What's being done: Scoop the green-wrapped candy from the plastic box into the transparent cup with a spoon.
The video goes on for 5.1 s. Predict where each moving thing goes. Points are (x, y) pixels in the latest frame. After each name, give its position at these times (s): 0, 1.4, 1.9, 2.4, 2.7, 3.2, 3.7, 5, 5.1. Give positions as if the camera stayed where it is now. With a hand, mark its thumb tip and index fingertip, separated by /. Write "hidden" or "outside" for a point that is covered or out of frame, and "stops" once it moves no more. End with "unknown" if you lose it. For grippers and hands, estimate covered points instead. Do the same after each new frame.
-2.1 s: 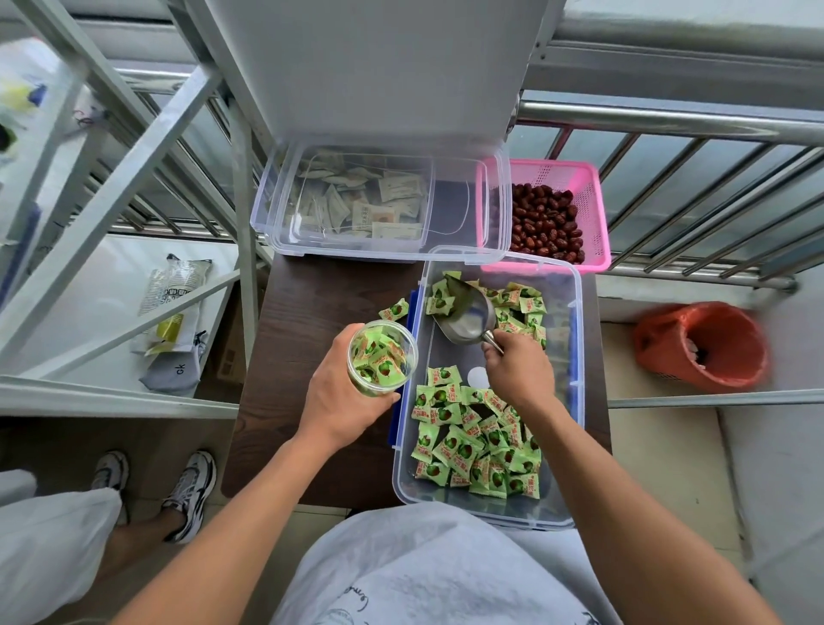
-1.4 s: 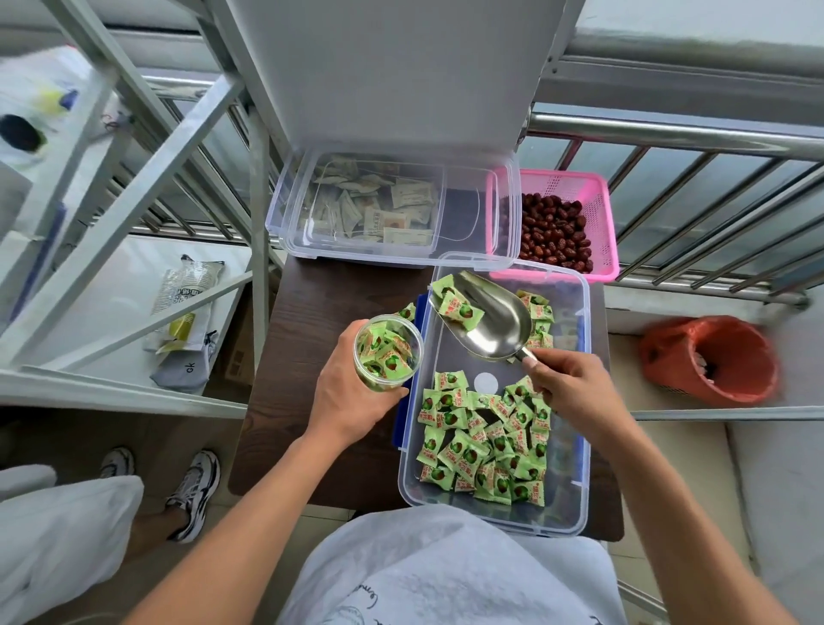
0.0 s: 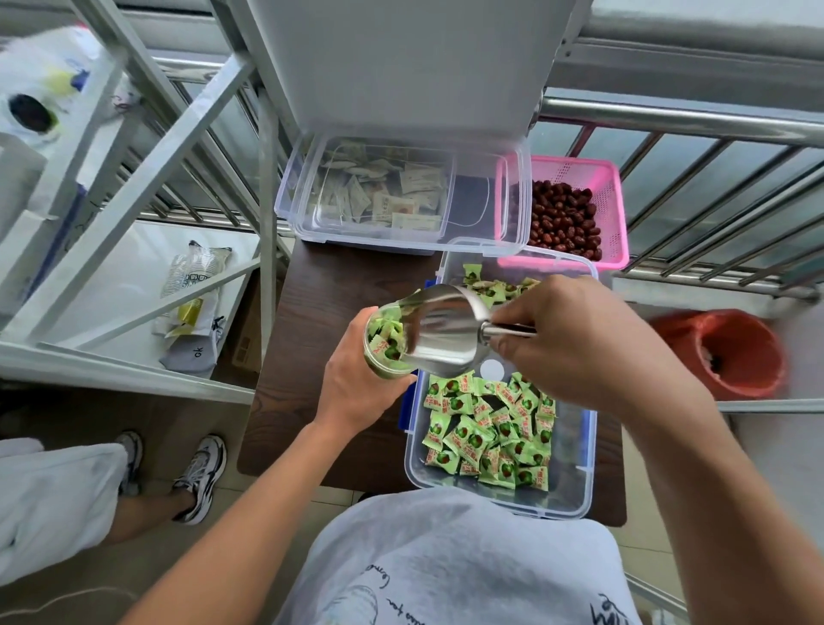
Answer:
metal scoop: (445, 330) (491, 307) (488, 311) (508, 318) (464, 341) (450, 332) (452, 335) (548, 375) (544, 355)
right hand: (501, 331)/(496, 345) (518, 342)/(514, 356) (510, 341)/(500, 340) (549, 353)/(532, 346) (514, 352)/(504, 366) (494, 319)/(489, 334) (498, 325)/(495, 342) (578, 379)/(585, 399) (564, 363)/(573, 388)

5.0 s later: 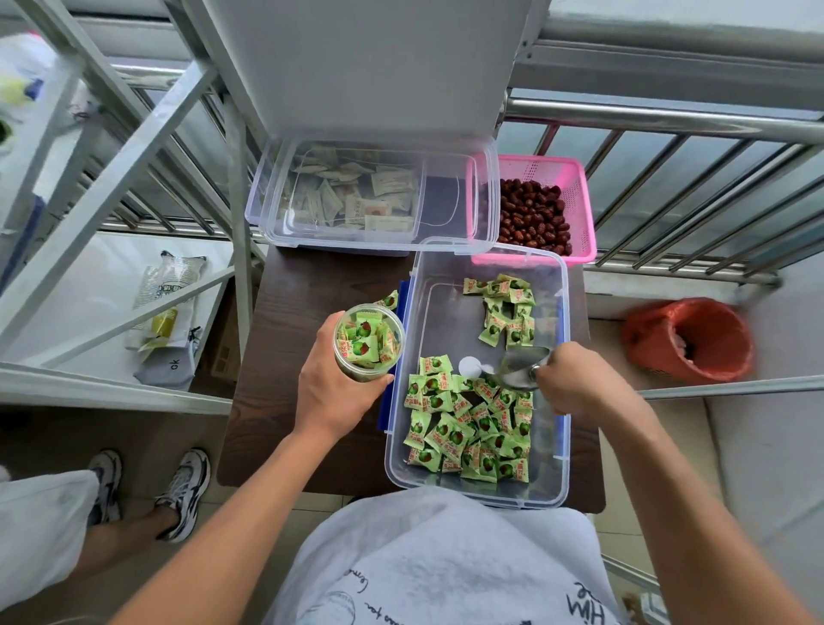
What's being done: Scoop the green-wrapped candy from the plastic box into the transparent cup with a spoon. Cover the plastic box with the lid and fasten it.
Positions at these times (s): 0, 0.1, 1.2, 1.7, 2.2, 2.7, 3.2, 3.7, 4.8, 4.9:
metal scoop: (521, 369) (518, 349) (470, 307) (481, 317) (411, 326) (443, 328) (417, 333) (433, 331) (482, 348) (480, 349)
left hand: (393, 379)/(345, 314) (392, 378)/(346, 313) (393, 374)/(346, 309) (391, 372)/(347, 307) (394, 366)/(355, 302) (393, 366)/(348, 301) (391, 359)/(349, 302) (390, 373)/(344, 307) (388, 374)/(341, 319) (385, 378)/(336, 323)
right hand: (551, 371)/(557, 390) (537, 357)/(547, 380) (490, 338)/(478, 343) (524, 351)/(510, 342) (452, 325)/(470, 361) (503, 320)/(514, 357) (460, 325)/(477, 354) (486, 325)/(474, 343) (515, 377)/(514, 358) (514, 378)/(511, 359)

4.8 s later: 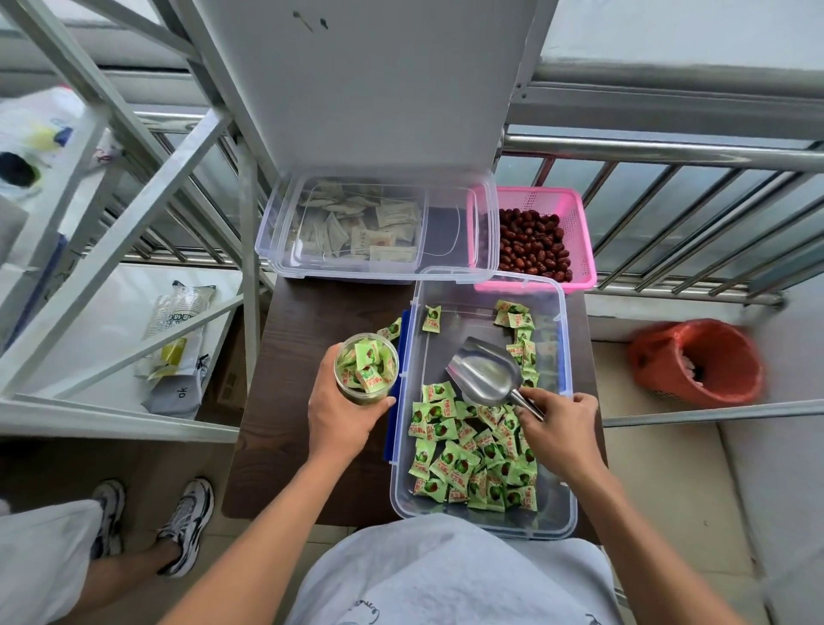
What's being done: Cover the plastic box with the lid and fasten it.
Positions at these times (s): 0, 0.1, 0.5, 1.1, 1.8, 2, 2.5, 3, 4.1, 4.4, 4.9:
metal scoop: (485, 375) (484, 376) (482, 393) (489, 391) stops
clear plastic box lid: (384, 225) (384, 225) (384, 225) (384, 225) (391, 230) (378, 180) (480, 259) (493, 397) stops
left hand: (393, 402)/(347, 348) (390, 406)/(341, 352) (387, 423)/(335, 366) (410, 333)/(376, 298) (366, 278)/(339, 274) (341, 252)/(318, 255) (368, 270)/(367, 264) (416, 387)/(389, 366) (415, 401)/(389, 373) (407, 387)/(382, 385) (425, 396)/(400, 405)
right hand: (519, 403)/(518, 384) (519, 405)/(515, 386) (512, 440)/(522, 438) (460, 320)/(463, 293) (466, 305)/(461, 292) (486, 289)/(493, 284) (543, 342)/(557, 329) (552, 375)/(569, 386) (548, 383)/(564, 385) (551, 383)/(585, 380) (555, 381)/(573, 380)

